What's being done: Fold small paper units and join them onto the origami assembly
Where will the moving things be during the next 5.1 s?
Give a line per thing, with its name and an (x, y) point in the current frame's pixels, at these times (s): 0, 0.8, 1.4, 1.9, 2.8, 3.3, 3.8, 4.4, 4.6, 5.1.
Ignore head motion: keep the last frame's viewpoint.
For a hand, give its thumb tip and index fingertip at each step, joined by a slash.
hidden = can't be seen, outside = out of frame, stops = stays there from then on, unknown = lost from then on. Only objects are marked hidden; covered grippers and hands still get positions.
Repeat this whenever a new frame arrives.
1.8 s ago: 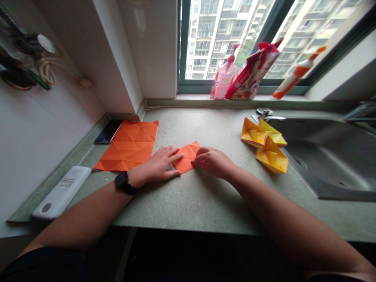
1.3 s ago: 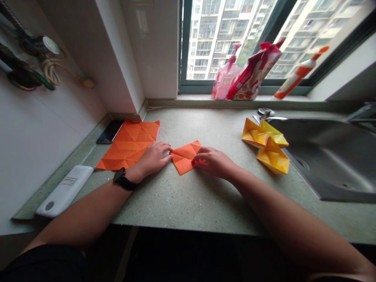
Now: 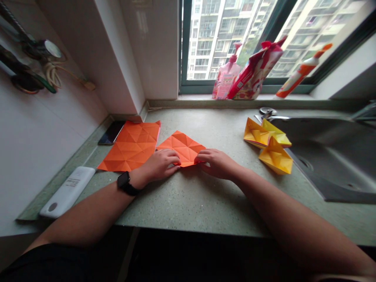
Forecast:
orange folded origami paper: (182, 149) (184, 154) (184, 153) (186, 153) (185, 153) (187, 153) (188, 156) (189, 154) stops
left hand: (179, 166)/(180, 168) (184, 170)/(190, 167) (188, 181)/(195, 172) (187, 183)/(194, 173) (185, 182)/(192, 176) (171, 165)/(178, 165) (173, 155)/(172, 153) (181, 166)/(188, 166) (182, 173)/(192, 170) (186, 185)/(193, 175)
right hand: (200, 164)/(195, 167) (202, 155)/(199, 151) (195, 160)/(195, 144) (204, 152)/(209, 137) (193, 161)/(189, 161) (196, 162)/(194, 161) (194, 166)/(192, 167) (194, 164)/(193, 164) (194, 164)/(191, 160) (192, 168)/(191, 161)

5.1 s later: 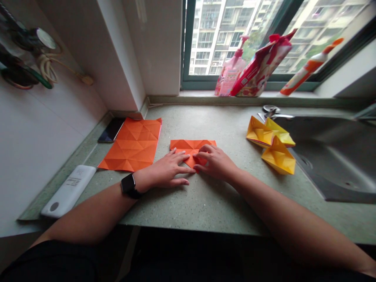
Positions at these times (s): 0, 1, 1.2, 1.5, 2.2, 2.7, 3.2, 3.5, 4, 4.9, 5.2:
orange folded origami paper: (193, 153) (193, 152) (192, 152) (192, 152) (194, 164) (191, 163) (191, 160) (190, 159) (190, 162) (193, 163) (194, 162)
left hand: (187, 184)/(195, 174) (172, 153)/(173, 151) (190, 179)/(195, 172) (192, 185)/(197, 174) (178, 158)/(178, 151) (188, 176)/(186, 172) (185, 174)/(183, 168) (183, 169)/(184, 169) (180, 167)/(182, 167) (186, 166)/(194, 167) (190, 173)/(194, 167)
right hand: (194, 167)/(193, 160) (193, 167)/(194, 161) (195, 163)/(193, 161) (197, 159)/(193, 158) (196, 168)/(191, 163) (197, 165)/(192, 165) (196, 174)/(193, 167) (197, 172)/(194, 169) (197, 170)/(193, 168) (199, 158)/(199, 158) (198, 160)/(198, 159)

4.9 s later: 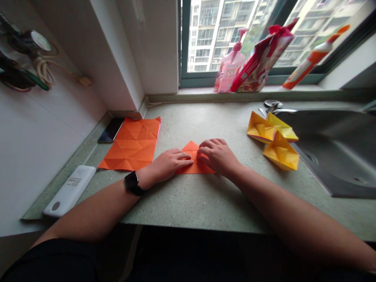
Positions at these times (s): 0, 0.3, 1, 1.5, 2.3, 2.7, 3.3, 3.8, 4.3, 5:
left hand: (185, 164)/(193, 165) (189, 171)/(194, 165) (189, 173)/(193, 165) (188, 173)/(192, 165) (173, 171)/(173, 167) (174, 167)/(176, 166) (173, 158)/(177, 155) (187, 170)/(189, 163) (188, 179)/(183, 164) (179, 159)/(188, 155)
right hand: (199, 155)/(199, 156) (198, 158)/(198, 157) (224, 154)/(214, 143) (202, 162)/(193, 163) (201, 160)/(195, 163) (203, 158)/(196, 161) (198, 161)/(191, 157) (205, 142)/(205, 139) (204, 163)/(192, 159) (201, 158)/(195, 154)

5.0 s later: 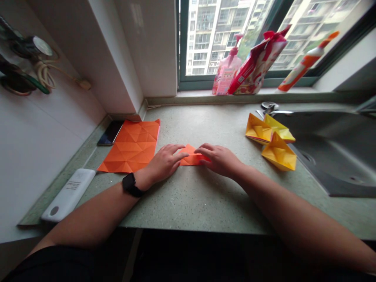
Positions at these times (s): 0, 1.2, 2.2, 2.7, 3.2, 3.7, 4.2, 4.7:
orange folded origami paper: (189, 157) (193, 155) (187, 161) (183, 155) (181, 156) (181, 156) (182, 155) (193, 156)
left hand: (179, 161)/(188, 157) (188, 175)/(192, 168) (178, 168)/(186, 164) (184, 173)/(188, 165) (187, 179)/(193, 165) (187, 179)/(192, 167) (189, 178)/(193, 160) (174, 161)/(177, 157)
right hand: (201, 160)/(195, 156) (210, 157)/(196, 157) (203, 163)/(190, 161) (197, 170)/(196, 167) (198, 159)/(199, 161) (198, 161)/(198, 153) (204, 158)/(194, 159) (207, 152)/(205, 155)

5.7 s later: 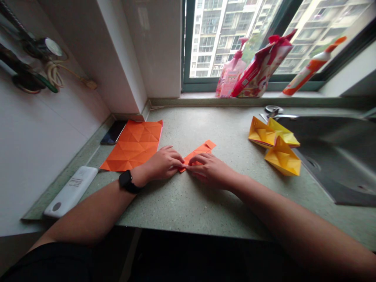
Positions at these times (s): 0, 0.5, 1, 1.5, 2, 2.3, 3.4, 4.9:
orange folded origami paper: (197, 157) (196, 157) (198, 157) (199, 155) (197, 149) (188, 152) (198, 152) (192, 155)
left hand: (180, 169)/(184, 172) (177, 169)/(179, 168) (180, 166)/(179, 168) (184, 166)/(185, 163) (174, 146)/(172, 143) (172, 150)/(171, 142) (184, 171)/(187, 170) (180, 169)/(185, 166)
right hand: (192, 174)/(184, 171) (192, 172)/(187, 172) (192, 170)/(188, 170) (195, 162)/(191, 163) (211, 153)/(207, 140) (194, 168)/(188, 161) (196, 163)/(192, 158) (211, 148)/(209, 148)

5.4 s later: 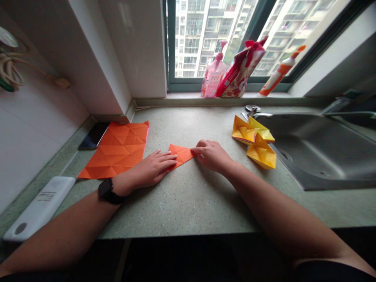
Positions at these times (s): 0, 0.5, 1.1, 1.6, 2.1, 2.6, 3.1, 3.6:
left hand: (170, 171)/(180, 167) (169, 170)/(181, 167) (169, 170)/(182, 168) (169, 171)/(181, 169) (173, 176)/(173, 171) (165, 161)/(169, 160) (168, 160)/(169, 155) (171, 161)/(170, 159)
right hand: (199, 154)/(192, 156) (198, 158)/(195, 156) (199, 159)/(194, 152) (200, 160)/(197, 155) (198, 160)/(197, 158) (192, 160)/(192, 160) (189, 151)/(187, 151) (187, 154)/(185, 152)

